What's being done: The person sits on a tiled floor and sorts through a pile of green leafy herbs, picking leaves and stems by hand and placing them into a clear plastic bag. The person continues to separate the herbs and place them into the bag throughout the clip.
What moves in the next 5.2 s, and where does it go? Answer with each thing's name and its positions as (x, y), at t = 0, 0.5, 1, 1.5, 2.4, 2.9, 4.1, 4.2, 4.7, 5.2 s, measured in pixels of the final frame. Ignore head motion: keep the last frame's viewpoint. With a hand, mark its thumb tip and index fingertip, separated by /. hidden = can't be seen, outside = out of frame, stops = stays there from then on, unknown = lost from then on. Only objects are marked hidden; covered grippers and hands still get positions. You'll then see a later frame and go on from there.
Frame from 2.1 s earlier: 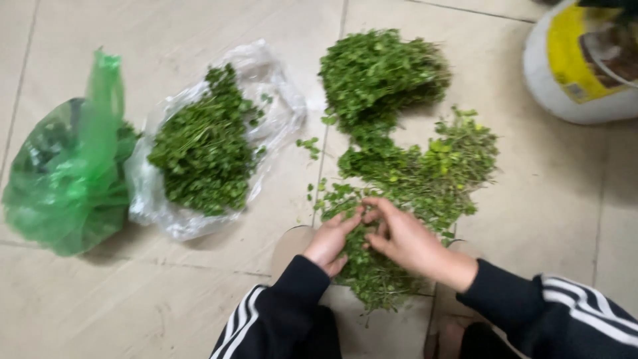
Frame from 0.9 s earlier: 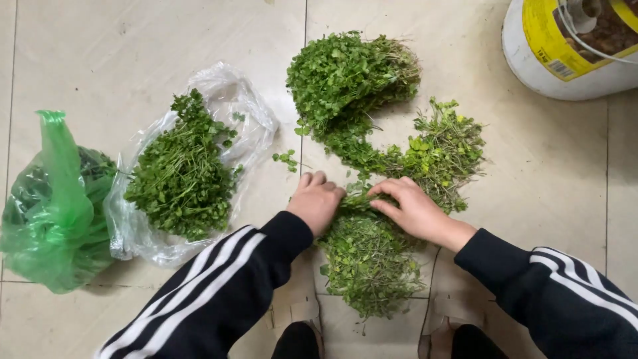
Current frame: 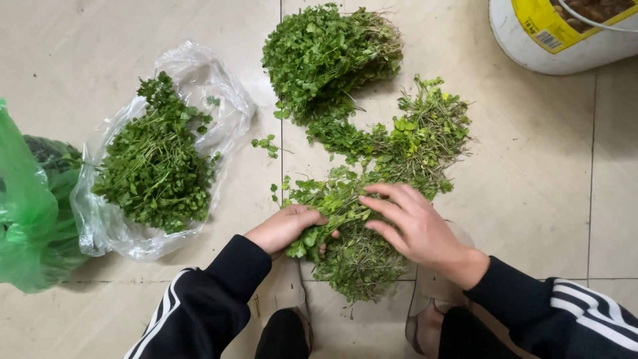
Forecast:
bunch of green herb sprigs: (324, 221) (325, 224) (302, 174) (284, 186) stops
left hand: (322, 217)/(326, 226) (332, 212)/(333, 218) (303, 189)/(289, 162) (360, 198)/(363, 193) (360, 211)/(364, 210) (326, 179)/(337, 182) (336, 216)/(342, 212) (335, 215)/(339, 208) (333, 220)/(335, 217) (194, 141)/(160, 98)
right hand: (369, 221)/(358, 200) (369, 216)/(360, 203) (410, 198)/(403, 212) (387, 210)/(382, 212) (383, 219)/(376, 223) (382, 222)/(373, 222) (363, 212)/(358, 214) (361, 214)/(357, 214) (362, 223)/(361, 217) (387, 235)/(383, 209)

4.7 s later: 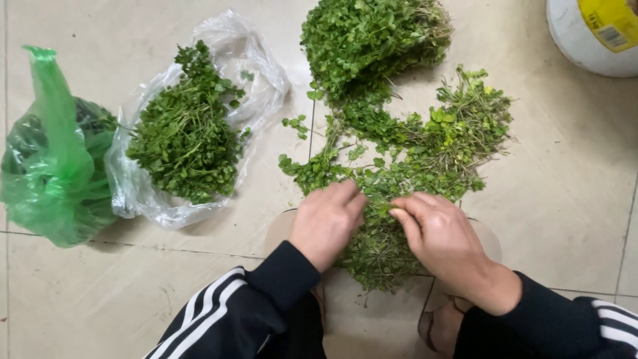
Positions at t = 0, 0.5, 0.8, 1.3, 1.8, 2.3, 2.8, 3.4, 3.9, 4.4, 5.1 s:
bunch of green herb sprigs: (314, 168) (314, 168) (324, 161) (377, 177) (378, 206) (372, 173) (377, 175) (381, 187) (385, 203) (389, 208) (353, 192)
left hand: (359, 206)/(361, 203) (223, 114)/(194, 67) (332, 155)/(314, 149) (365, 195)/(366, 185) (374, 208)/(376, 196) (375, 203)/(374, 197) (379, 213)/(378, 213) (354, 180)/(361, 173) (370, 196)/(378, 193) (384, 208)/(379, 204) (316, 147)/(330, 157)
right hand: (389, 211)/(388, 206) (411, 227)/(409, 200) (408, 212)/(405, 202) (431, 178)/(414, 156) (408, 214)/(401, 226) (410, 197)/(401, 219) (414, 193)/(400, 210) (409, 203)/(399, 221) (402, 207)/(394, 198) (396, 211)/(392, 203) (409, 205)/(403, 192)

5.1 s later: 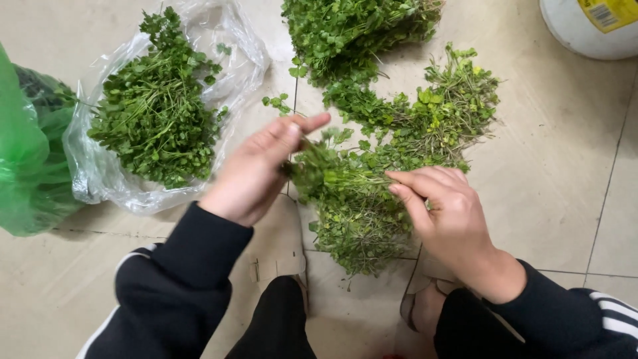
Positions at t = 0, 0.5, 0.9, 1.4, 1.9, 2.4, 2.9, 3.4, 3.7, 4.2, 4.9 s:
bunch of green herb sprigs: (334, 175) (344, 170) (371, 177) (373, 183) (348, 178) (368, 186) (367, 188) (357, 185) (330, 178) (343, 188) (276, 168)
left hand: (297, 128)/(312, 138) (297, 134)/(312, 127) (362, 178)/(363, 168) (364, 181)/(364, 184) (334, 146)/(347, 142) (359, 191)/(360, 186) (357, 188)/(359, 183) (342, 187)/(346, 182) (321, 147)/(339, 149) (348, 183)/(351, 179) (272, 125)/(286, 125)
right hand: (394, 190)/(389, 176) (401, 180)/(411, 208) (397, 186)/(398, 208) (391, 195)/(380, 201) (395, 187)/(381, 197) (394, 188)/(381, 199) (391, 191)/(378, 202) (395, 190)/(384, 195) (396, 185)/(384, 194) (397, 184)/(384, 197) (368, 238)/(380, 200)

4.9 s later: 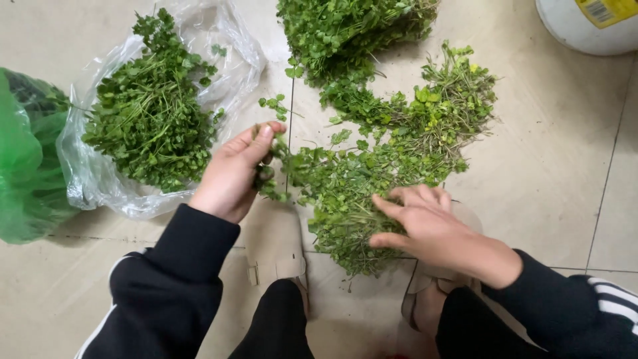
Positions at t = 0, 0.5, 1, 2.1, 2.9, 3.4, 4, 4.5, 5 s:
bunch of green herb sprigs: (274, 172) (299, 181) (301, 197) (347, 207) (365, 222) (363, 203) (368, 212) (353, 193) (369, 207)
small bunch of dark green herbs: (356, 102) (357, 104) (354, 161) (357, 160) (363, 160) (367, 153) (364, 153) (366, 146) (362, 151)
left hand: (270, 129)/(284, 128) (286, 136)/(296, 147) (298, 145)/(310, 149) (361, 206)/(367, 207) (378, 225)/(386, 222) (374, 197)/(376, 190) (389, 211)/(390, 205) (373, 187)/(383, 180) (392, 206)/(393, 199)
right hand: (368, 240)/(379, 201) (389, 125)/(396, 114) (393, 170)/(400, 151) (391, 167)/(385, 172) (400, 163)/(396, 159) (407, 161)/(397, 153) (401, 169)/(391, 163) (407, 165)/(398, 160) (396, 172)/(387, 165)

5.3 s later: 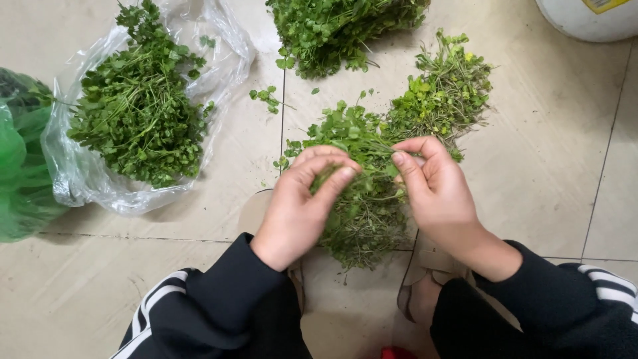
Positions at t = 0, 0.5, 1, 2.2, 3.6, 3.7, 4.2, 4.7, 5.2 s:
bunch of green herb sprigs: (327, 182) (345, 194) (318, 177) (353, 182) (217, 143) (231, 158) (293, 187) (307, 199) hidden
small bunch of dark green herbs: (354, 142) (352, 142) (360, 140) (371, 178) hidden hidden hidden hidden hidden
left hand: (345, 166)/(357, 164) (362, 191)/(364, 184) (328, 174)/(340, 171) (361, 184)/(363, 167) (205, 111)/(224, 116) (222, 115)/(240, 123) (293, 133)/(305, 144) (323, 157)/(328, 167) (363, 201)/(369, 197)
right hand: (400, 158)/(392, 152) (396, 161)/(390, 155) (405, 155)/(399, 151) (387, 178)/(382, 173) (354, 226)/(357, 225) (377, 180)/(372, 176) (380, 154)/(383, 149) (379, 164)/(382, 157) (385, 169)/(383, 159)

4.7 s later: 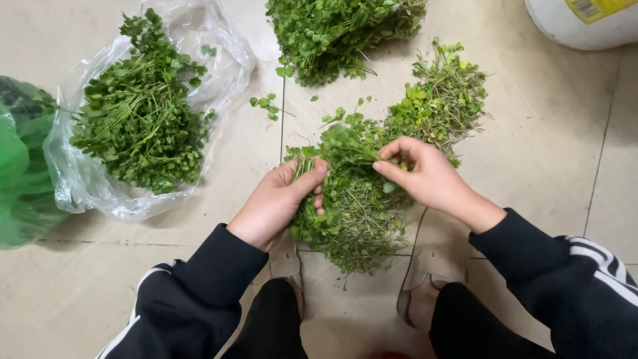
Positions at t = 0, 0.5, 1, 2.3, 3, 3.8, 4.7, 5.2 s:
bunch of green herb sprigs: (309, 204) hidden hidden (345, 193) (313, 175) (340, 194) (313, 191) (289, 190)
few leafy herb sprigs: (351, 148) (365, 148) (410, 112) (364, 187) (357, 183) (361, 182) hidden hidden
left hand: (325, 163)/(329, 173) (364, 207)/(370, 203) (351, 201)/(353, 198) (355, 196)/(352, 189) (331, 166)/(339, 164) (348, 195)/(348, 185) (326, 187)/(331, 184) (300, 155)/(310, 161)
right hand: (380, 170)/(382, 163) (385, 175)/(384, 165) (410, 143)/(403, 137) (368, 195)/(373, 199) (374, 190)/(370, 196) (370, 196)/(362, 197) (367, 272)/(359, 227) (374, 188)/(377, 183)

